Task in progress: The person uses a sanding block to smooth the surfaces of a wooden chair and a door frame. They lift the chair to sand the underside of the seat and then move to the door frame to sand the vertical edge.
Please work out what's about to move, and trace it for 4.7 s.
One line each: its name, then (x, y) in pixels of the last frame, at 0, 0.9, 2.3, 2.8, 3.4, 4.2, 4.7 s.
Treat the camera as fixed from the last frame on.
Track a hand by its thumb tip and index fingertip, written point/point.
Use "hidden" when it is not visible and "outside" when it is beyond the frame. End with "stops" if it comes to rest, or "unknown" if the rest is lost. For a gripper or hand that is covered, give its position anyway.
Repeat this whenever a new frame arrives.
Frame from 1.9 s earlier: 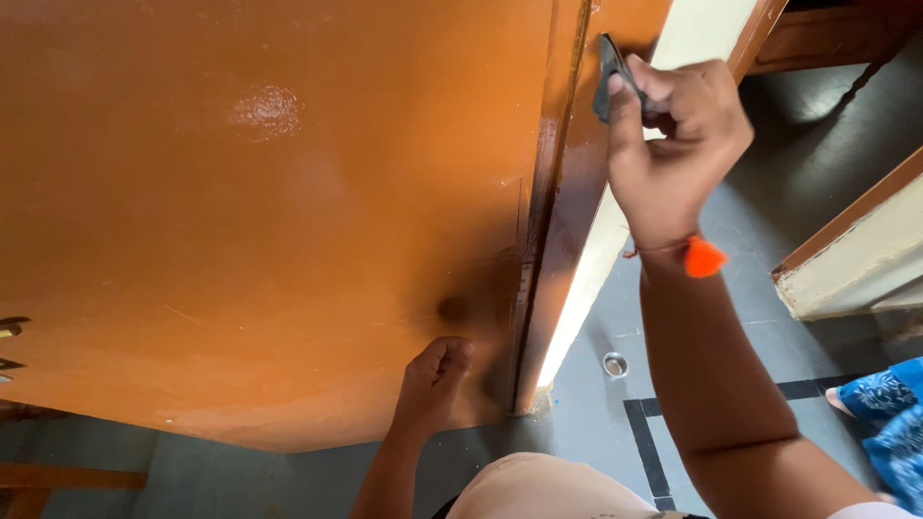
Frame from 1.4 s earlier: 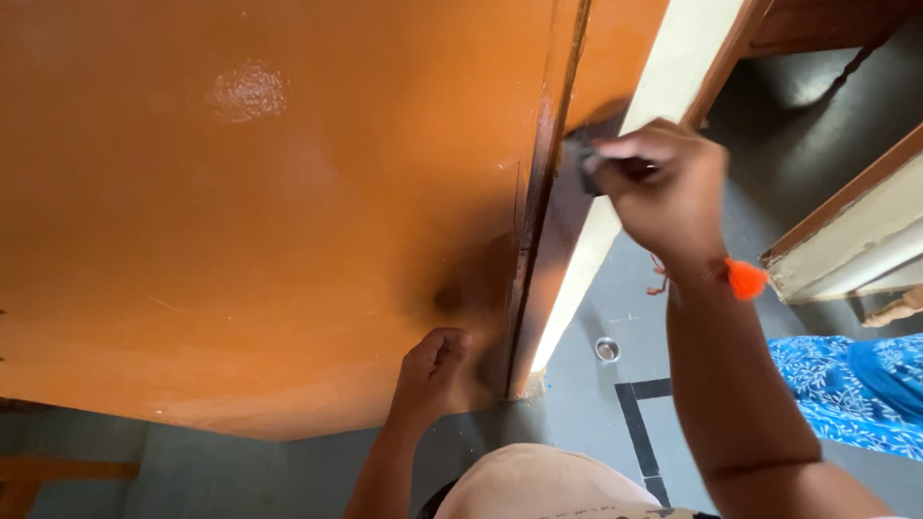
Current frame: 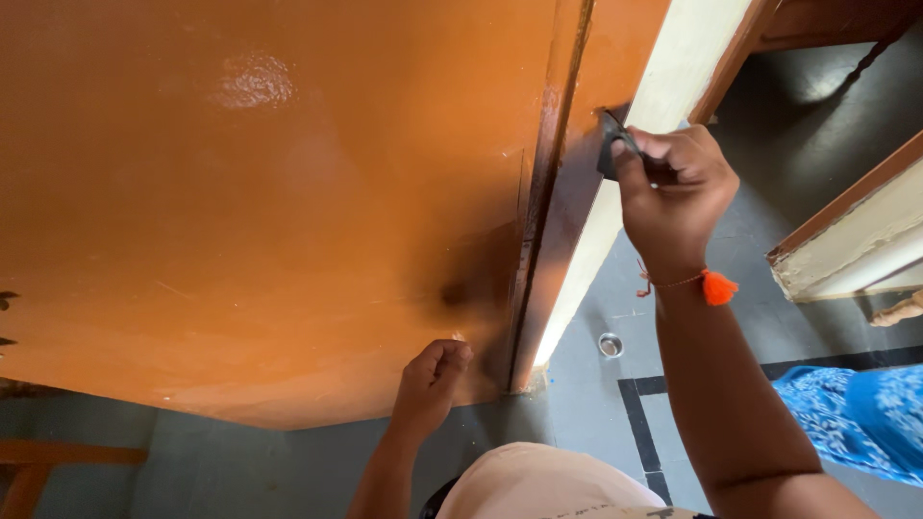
dark gray folded sandpaper: (613, 144) (598, 139) (652, 207) (639, 275) (584, 326) (571, 349) (565, 325)
left hand: (463, 351)/(466, 356) (463, 350)/(465, 354) (469, 356)/(471, 360) (487, 361)/(489, 352) (558, 319)/(555, 333) (537, 317)/(544, 338) (536, 313)/(535, 313)
right hand: (622, 145)/(628, 142) (609, 137)/(631, 161) (669, 208)/(649, 201) (656, 268)/(643, 261) (600, 323)/(600, 311) (588, 341)/(587, 332) (601, 324)/(586, 306)

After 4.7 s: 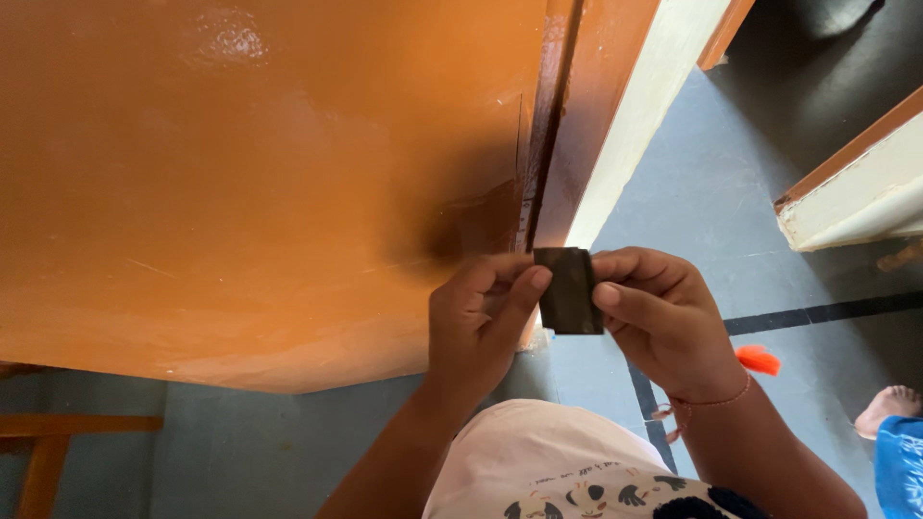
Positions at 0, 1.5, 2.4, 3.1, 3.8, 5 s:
dark gray folded sandpaper: (568, 290) (556, 275) (577, 292) (563, 295) (550, 297) (526, 307)
left hand: (536, 278)/(535, 278) (523, 299)/(547, 270) (544, 314)/(562, 279) (568, 322)/(563, 301) (523, 300)/(554, 285) (533, 313)/(522, 293)
right hand: (608, 288)/(591, 269) (574, 322)/(589, 235) (581, 349)/(589, 251) (579, 365)/(594, 267) (543, 341)/(561, 255) (541, 371)/(527, 284)

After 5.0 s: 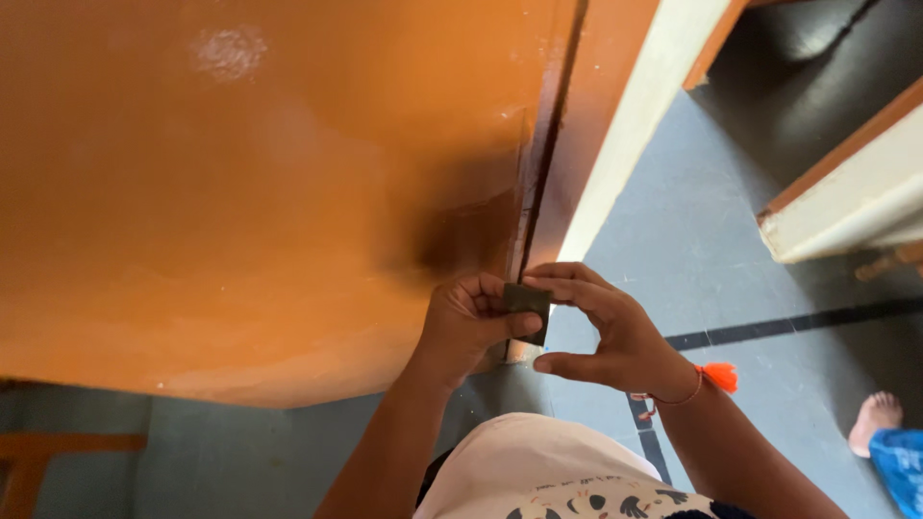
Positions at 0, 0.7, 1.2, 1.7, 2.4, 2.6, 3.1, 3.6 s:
dark gray folded sandpaper: (526, 310) (596, 414) (680, 458) (732, 422) (626, 93) (592, 55) (595, 91) (606, 74)
left hand: (533, 316)/(521, 297) (588, 415)/(588, 378) (653, 457)/(654, 414) (702, 431)/(691, 395) (464, 316)/(459, 306) (458, 314)/(454, 298) (450, 327)/(447, 311) (428, 336)/(424, 319)
right hand: (542, 371)/(527, 288) (615, 447)/(619, 415) (712, 483)/(689, 450) (778, 461)/(743, 426) (639, 106)/(666, 112) (604, 68)/(614, 80) (602, 109)/(606, 106) (616, 78)/(621, 86)

